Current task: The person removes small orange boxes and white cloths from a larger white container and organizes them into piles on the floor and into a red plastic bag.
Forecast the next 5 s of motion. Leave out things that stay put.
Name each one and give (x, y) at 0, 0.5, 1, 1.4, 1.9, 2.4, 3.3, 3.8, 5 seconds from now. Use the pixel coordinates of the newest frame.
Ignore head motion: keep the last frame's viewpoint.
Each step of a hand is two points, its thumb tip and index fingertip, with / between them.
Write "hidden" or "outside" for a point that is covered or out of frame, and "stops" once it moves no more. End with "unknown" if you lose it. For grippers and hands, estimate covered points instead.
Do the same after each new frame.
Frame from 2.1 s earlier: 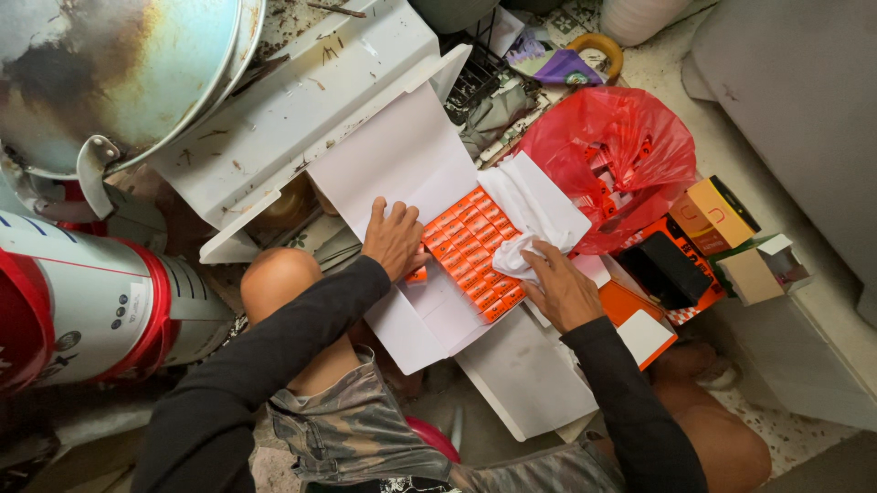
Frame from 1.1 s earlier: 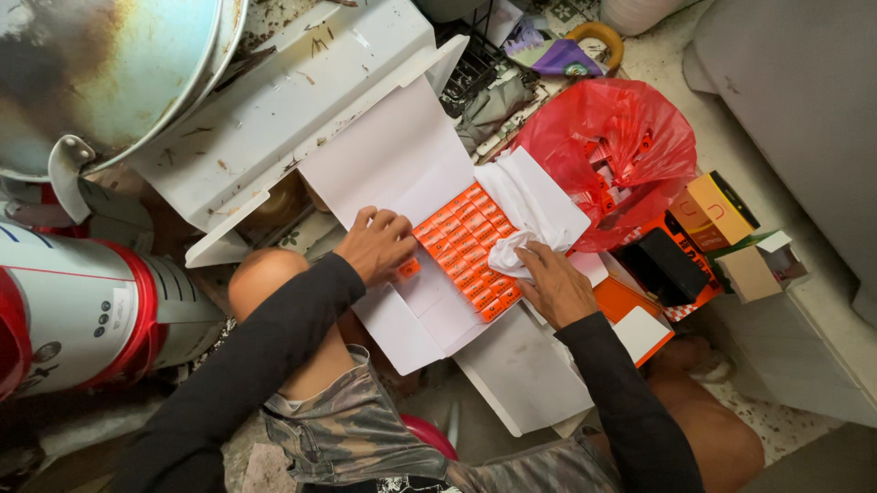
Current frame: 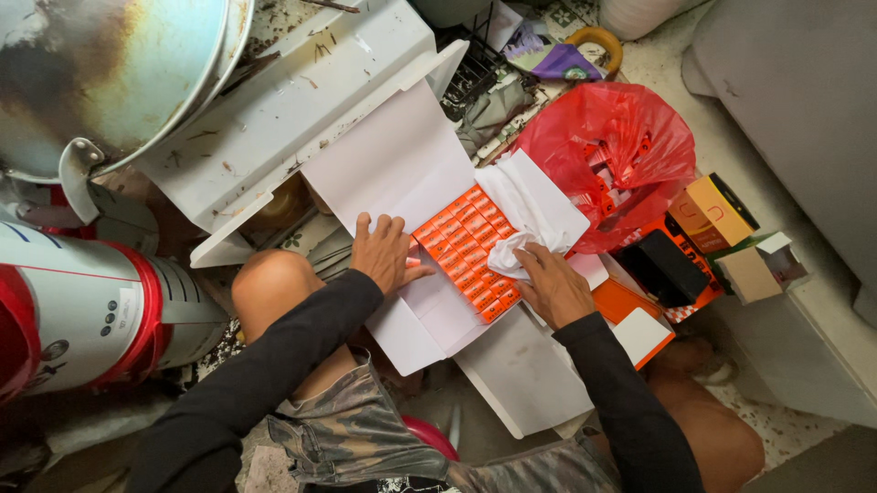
white cloth: (515, 236) (516, 235) (514, 234) (514, 234) (513, 234) (515, 238) (486, 223) (448, 198) (454, 218)
rows of small orange boxes: (470, 252) (470, 252) (470, 252) (470, 252) (470, 252) (470, 252) (466, 272) (467, 273) (485, 251)
left hand: (433, 273)/(397, 250) (425, 272)/(394, 238) (402, 277)/(394, 254) (418, 266)/(408, 244) (414, 240)/(417, 228) (412, 275)/(396, 253) (426, 307)/(423, 267) (449, 284)/(426, 273) (427, 276)/(414, 274)
right hand: (521, 285)/(518, 254) (520, 288)/(518, 256) (521, 287)/(517, 255) (520, 286)/(516, 254) (519, 287)/(516, 255) (531, 265)/(534, 225) (495, 227)/(496, 209) (470, 201)/(476, 173) (465, 292)/(465, 293)

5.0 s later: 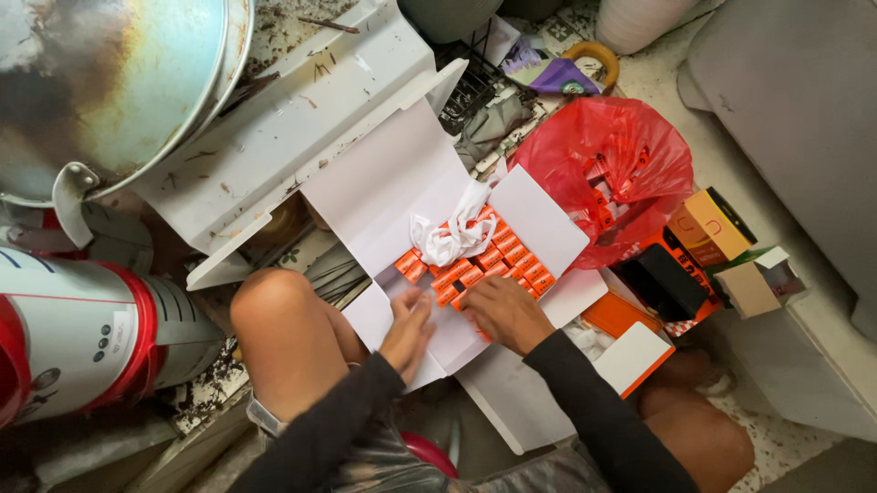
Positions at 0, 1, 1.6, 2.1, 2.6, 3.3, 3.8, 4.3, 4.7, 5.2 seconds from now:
white cloth: (452, 236) (452, 236) (463, 208) (480, 215) (463, 274) (508, 256) (510, 230) (409, 256) (495, 223) (549, 240)
rows of small orange boxes: (486, 267) (484, 274) (483, 273) (492, 277) (497, 246) (474, 261) (475, 266) (499, 251) (479, 265) (478, 260)
left hand: (427, 292)/(414, 288) (405, 247)/(431, 248) (416, 254)/(432, 253) (414, 260)/(432, 254) (418, 260)/(431, 250) (413, 259)/(440, 257) (395, 275)/(415, 286) (476, 304)/(444, 298) (467, 296)/(450, 288) (461, 297)/(437, 291)
right hand: (466, 308)/(466, 308) (516, 269)/(521, 236) (492, 178)/(500, 168) (507, 191)/(512, 181) (460, 292)/(457, 279) (518, 261)/(516, 248) (523, 225)/(525, 214) (423, 257)/(414, 250) (512, 211)/(507, 200) (571, 232)/(576, 219)

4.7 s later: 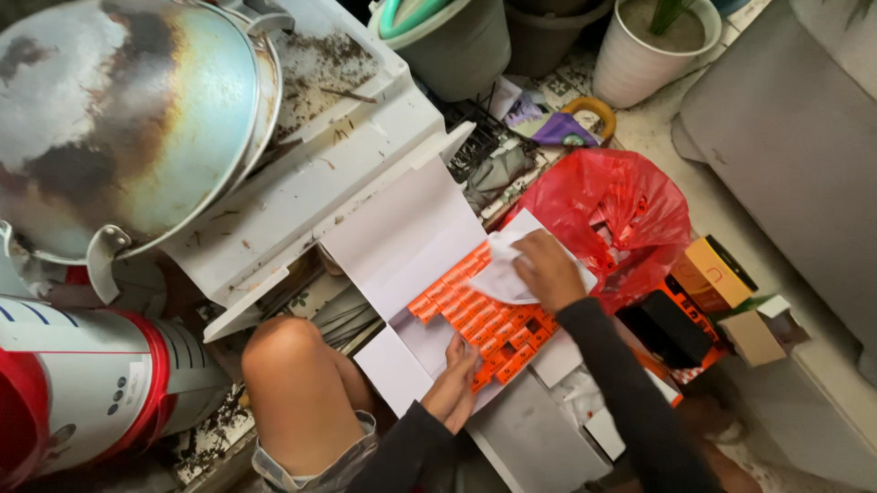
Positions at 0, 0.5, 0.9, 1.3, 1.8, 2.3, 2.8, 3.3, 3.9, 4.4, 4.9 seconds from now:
white cloth: (502, 271) (554, 290) (530, 298) (528, 284) (526, 269) (474, 271) (502, 294) (492, 283) (477, 263) (496, 270) (496, 270)
rows of small orange boxes: (486, 315) (493, 312) (489, 311) (494, 314) (494, 309) (499, 319) (508, 322) stops
left hand: (474, 344)/(456, 333) (469, 347)/(444, 337) (452, 342)/(477, 335) (456, 334)/(485, 320) (458, 334)/(486, 312) (424, 317)/(432, 315) (419, 309)/(431, 321) (413, 307)/(398, 312) (413, 291)/(422, 294) (412, 288)/(423, 288) (419, 323)/(416, 317)
right hand: (518, 259)/(513, 249) (576, 282)/(580, 269) (537, 306)/(537, 292) (534, 301)/(528, 289) (532, 286)/(527, 272) (467, 293)/(436, 280) (505, 315)/(490, 301) (492, 316)/(490, 286) (503, 289)/(487, 258) (538, 312)/(546, 270) (585, 376)/(582, 366)

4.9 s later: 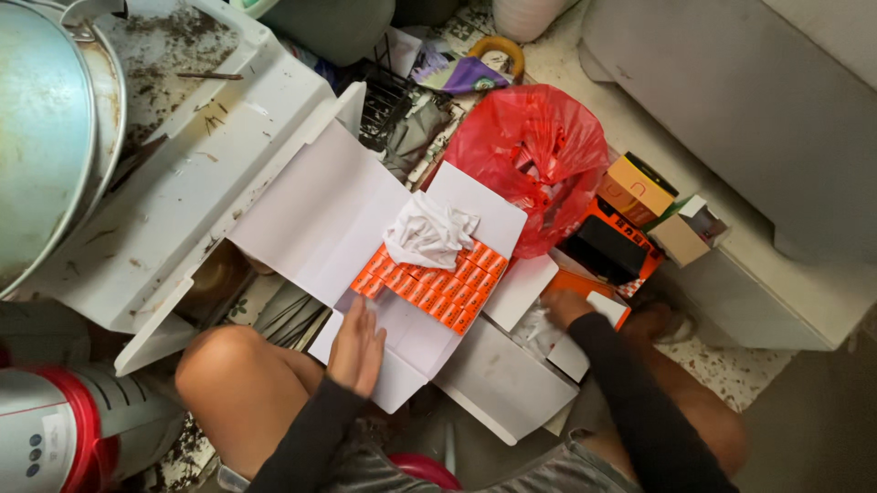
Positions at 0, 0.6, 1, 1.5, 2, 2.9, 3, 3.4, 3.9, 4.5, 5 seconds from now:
white cloth: (429, 231) (442, 229) (441, 237) (452, 248) (449, 274) (435, 249) (436, 249) (446, 251) (415, 234) (418, 232) (441, 239)
small white glue bottle: hidden hidden hidden (531, 255) (471, 253) (482, 242) (481, 242) (467, 247) (460, 255) (475, 238) (473, 237)
left hand: (358, 302)/(359, 297) (422, 246)/(437, 229) (415, 244)/(430, 209) (433, 244)/(434, 235) (449, 263)/(459, 246) (430, 236)/(423, 227) (428, 228)/(430, 210) (442, 244)/(444, 240) (406, 212)/(408, 204) (407, 214)/(416, 203) (433, 229)/(443, 236)
right hand: (543, 314)/(539, 305) (527, 319)/(529, 304) (540, 316)/(545, 309) (534, 263)/(537, 248) (466, 255)/(466, 249) (497, 233)/(484, 235) (496, 232)/(480, 231) (452, 250)/(460, 248) (457, 267)/(465, 237) (482, 242)/(489, 224) (469, 246)/(475, 228)

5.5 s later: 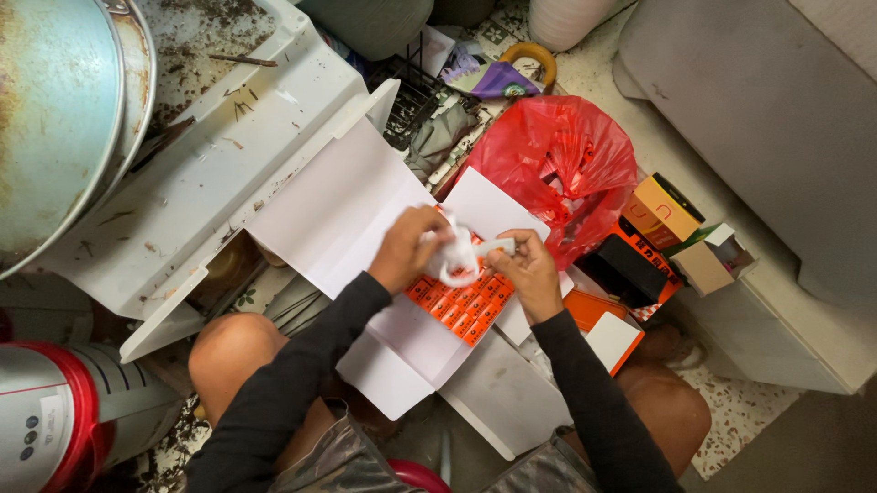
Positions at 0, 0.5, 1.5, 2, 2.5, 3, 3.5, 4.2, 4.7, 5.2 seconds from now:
white cloth: (455, 251) (474, 255) (458, 230) (461, 227) (444, 230) stops
small white glue bottle: (496, 246) (500, 251) hidden hidden hidden (530, 290) (537, 277) (516, 273) (515, 278) (498, 264)
small orange box: hidden hidden hidden hidden (601, 189) (493, 279) (479, 283) (476, 284) (480, 286) (488, 278)
left hand: (451, 236)/(448, 229) (467, 260)/(467, 251) (442, 234)/(450, 226) (450, 248)/(456, 241) (483, 272)/(492, 251) (497, 292)/(509, 251) (485, 299)/(487, 260) (483, 295)/(481, 263) (484, 296)/(486, 265) (498, 293)/(492, 251)
right hand: (492, 257)/(500, 240) (488, 259)/(495, 244) (578, 210)/(569, 201) (561, 213)/(551, 199) (619, 193)/(634, 171) (500, 290)/(514, 265) (513, 275)/(534, 252) (500, 284)/(515, 265) (515, 287)/(523, 272) (515, 275)/(522, 258)

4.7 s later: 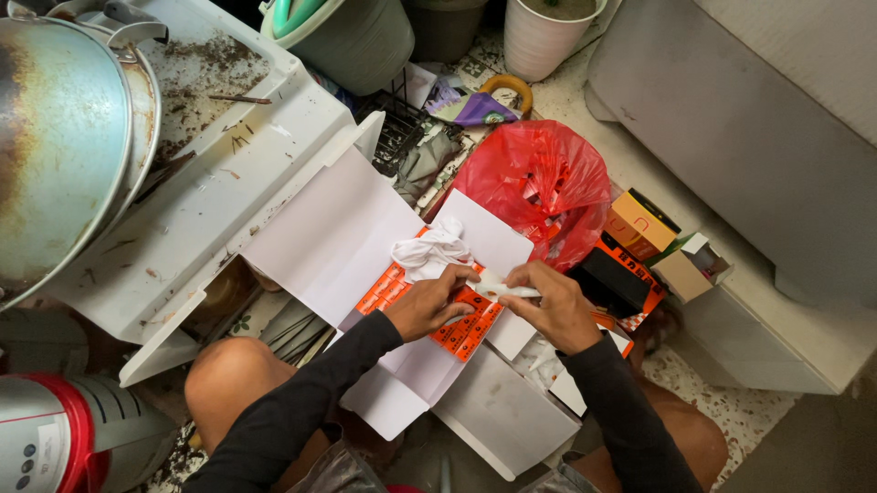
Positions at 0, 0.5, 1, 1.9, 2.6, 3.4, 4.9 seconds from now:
small white glue bottle: (502, 290) (484, 277) hidden hidden hidden hidden hidden
small orange box: (469, 300) (475, 290) (471, 291) (473, 299) (419, 296) (399, 333) (399, 333)
left hand: (473, 310)/(473, 280) (486, 305)/(478, 265) (476, 295)/(467, 263) (484, 301)/(485, 265) (441, 286)/(430, 271) (404, 302)/(402, 283) (425, 242)/(406, 241)
right hand: (501, 299)/(509, 285) (500, 287)/(506, 270) (489, 287)/(492, 267) (489, 281)/(494, 272) (508, 278)/(514, 267) (536, 360)/(544, 346) (519, 360)/(523, 355)

